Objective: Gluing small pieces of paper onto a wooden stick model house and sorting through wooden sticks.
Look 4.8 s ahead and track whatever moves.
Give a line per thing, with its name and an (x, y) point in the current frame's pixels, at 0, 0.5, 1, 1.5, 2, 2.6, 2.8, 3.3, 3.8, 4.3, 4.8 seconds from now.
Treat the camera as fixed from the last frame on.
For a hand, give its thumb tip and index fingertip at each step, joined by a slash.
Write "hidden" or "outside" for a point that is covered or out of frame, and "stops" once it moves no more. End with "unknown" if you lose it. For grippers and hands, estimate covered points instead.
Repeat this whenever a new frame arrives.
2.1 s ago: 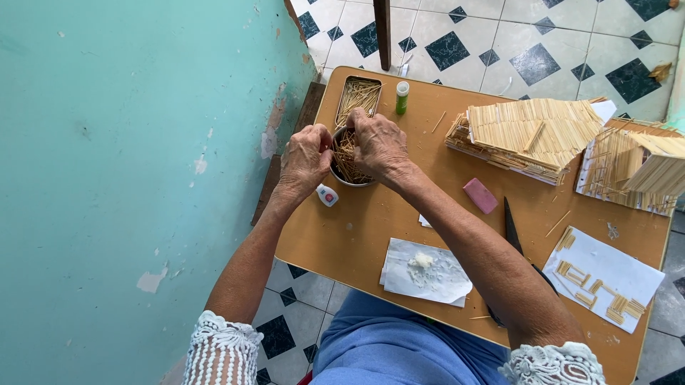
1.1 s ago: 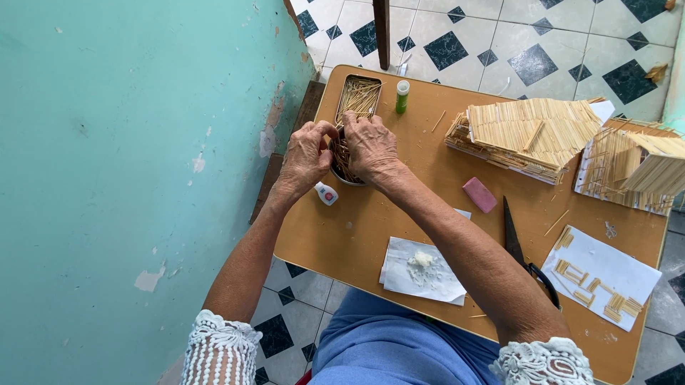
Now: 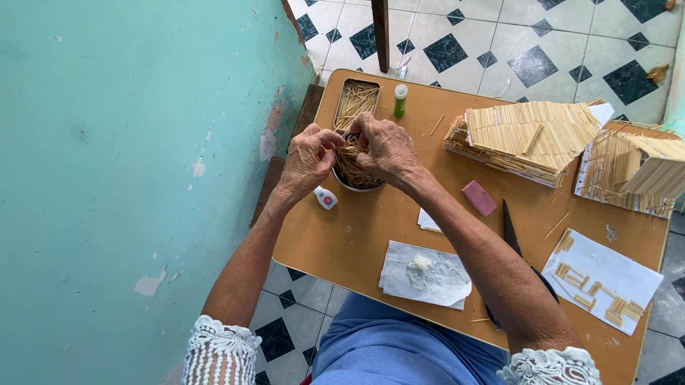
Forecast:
thin wooden stick: (348, 147) (353, 148) (360, 144) (357, 133) (353, 133) (367, 140) (367, 150) (381, 141) (385, 155) (391, 164) (390, 165)
left hand: (328, 152)/(341, 143) (339, 149)/(345, 146) (345, 144)/(347, 141) (335, 139)/(337, 136) (336, 139)/(335, 138) (345, 147)/(344, 145) (344, 141)/(349, 143) (362, 147)/(364, 144) (368, 143)/(367, 142) (386, 156)/(380, 142) (373, 146)/(378, 148)
right hand: (360, 155)/(354, 133) (366, 155)/(358, 136) (374, 157)/(363, 133) (385, 139)/(369, 126) (366, 143)/(365, 120) (396, 138)/(392, 111) (406, 141)/(406, 119) (403, 146)/(412, 127) (388, 159)/(402, 138) (396, 162)/(409, 139) (392, 167)/(402, 145)

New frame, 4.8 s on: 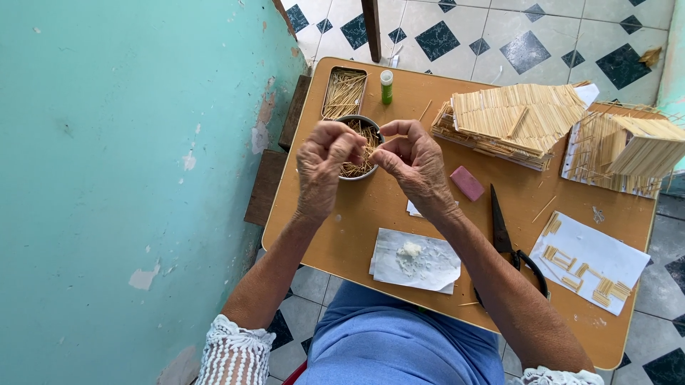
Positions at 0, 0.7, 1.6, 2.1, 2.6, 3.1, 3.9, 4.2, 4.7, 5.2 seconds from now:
small white paper strip: (414, 210) (414, 210) (434, 203) (431, 204) stops
thin wooden stick: (370, 150) hidden (431, 215) (429, 216) (428, 217) (427, 216) (424, 216) stops
left hand: (352, 130)/(357, 132) (362, 179)/(366, 182) (407, 212)/(408, 214) (405, 212)/(407, 213) (406, 213)/(406, 214) (403, 216)/(405, 218) (404, 213)/(404, 217) (404, 215)/(404, 219) (405, 215)/(404, 219) (400, 218)/(406, 219)
right hand: (372, 151)/(382, 129) (412, 175)/(397, 171) (450, 220)/(428, 211) (448, 219)/(428, 212) (447, 219)/(429, 214) (445, 216)/(432, 213) (446, 222)/(425, 215) (449, 224)/(429, 214) (443, 218)/(430, 214) (442, 217)/(433, 212)

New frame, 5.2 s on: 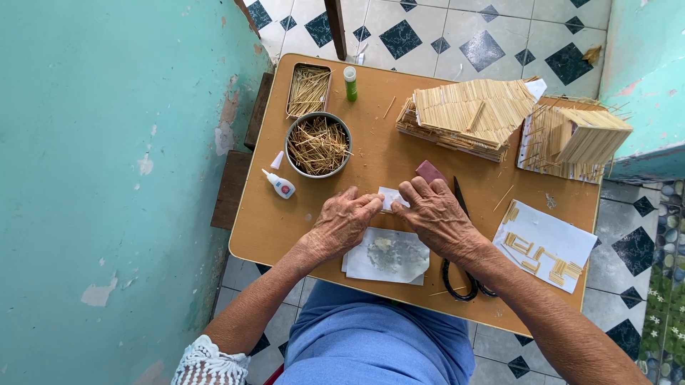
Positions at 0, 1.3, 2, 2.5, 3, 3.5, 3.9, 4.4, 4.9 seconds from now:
right hand: (409, 211)/(400, 207) (410, 215)/(392, 210) (403, 213)/(402, 212) (405, 215)/(404, 214) (415, 216)/(413, 216) (424, 218)/(415, 219) (426, 213)/(427, 214) (409, 218)/(394, 212) (403, 217)/(396, 214)

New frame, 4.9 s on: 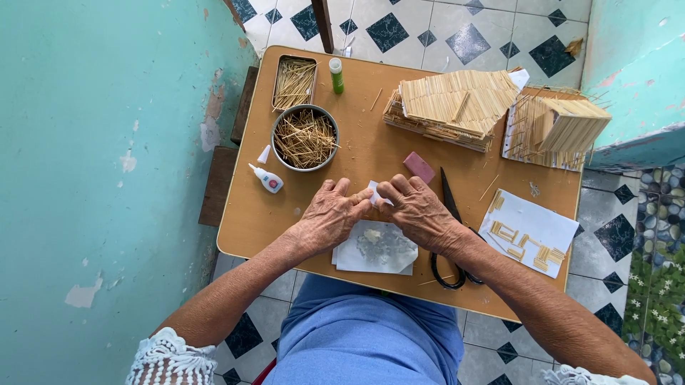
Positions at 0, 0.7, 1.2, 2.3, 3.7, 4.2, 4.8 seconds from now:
small white paper strip: (377, 192) (379, 194) (383, 195) (383, 197) (389, 198) stops
right hand: (391, 207)/(384, 205) (385, 206)/(388, 207) (392, 206)/(386, 209) (392, 199)/(382, 201) (415, 205)/(400, 204) (408, 208)/(394, 209) (420, 206)/(412, 210)

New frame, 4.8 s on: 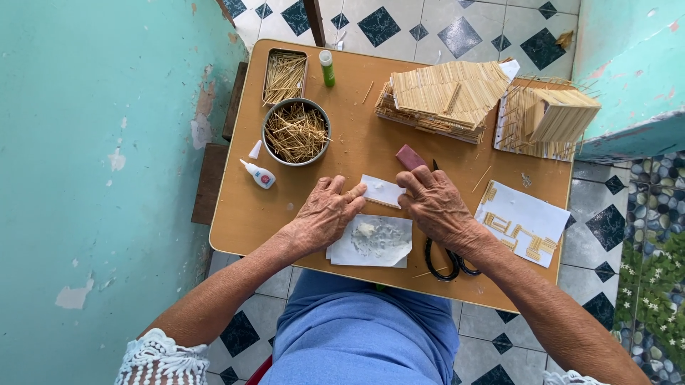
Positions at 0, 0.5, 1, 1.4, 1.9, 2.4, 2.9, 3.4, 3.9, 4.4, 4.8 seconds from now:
thin wooden stick: (381, 203) (381, 203) (381, 201) (379, 200) (378, 200) (381, 200) (374, 199) (376, 199) (383, 201) (368, 203) (364, 204)
right hand: (413, 198)/(405, 202) (413, 199)/(405, 203) (409, 197)/(399, 200) (408, 199)/(398, 201) (404, 196)/(388, 198) (416, 194)/(414, 200) (397, 194)/(387, 196) (404, 199)/(399, 202) (421, 200)/(416, 202) (369, 212)/(367, 196) (364, 204)/(366, 190)

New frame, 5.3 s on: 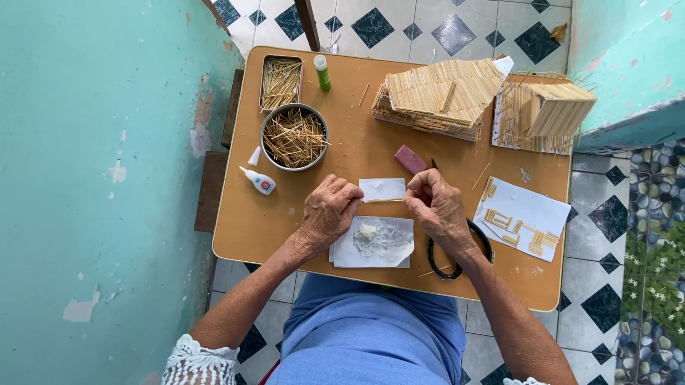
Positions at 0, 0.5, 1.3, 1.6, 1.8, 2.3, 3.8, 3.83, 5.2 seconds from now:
thin wooden stick: (385, 200) (384, 196) (399, 195) (399, 196) (399, 195) (399, 196) (382, 195) stops
left hand: (360, 198)/(361, 197) (358, 203)/(353, 202) (356, 205)/(350, 205) (354, 202)/(351, 201) (347, 201)/(346, 203) (345, 200)/(348, 198) (360, 197)/(359, 196) stops
right hand: (407, 199)/(410, 189) (410, 191)/(413, 184) (423, 195)/(425, 187) (424, 195)/(426, 188) (423, 194)/(425, 187) (422, 195)/(425, 188) (400, 189)/(404, 185) (400, 188)/(404, 185) (397, 186)/(394, 184)

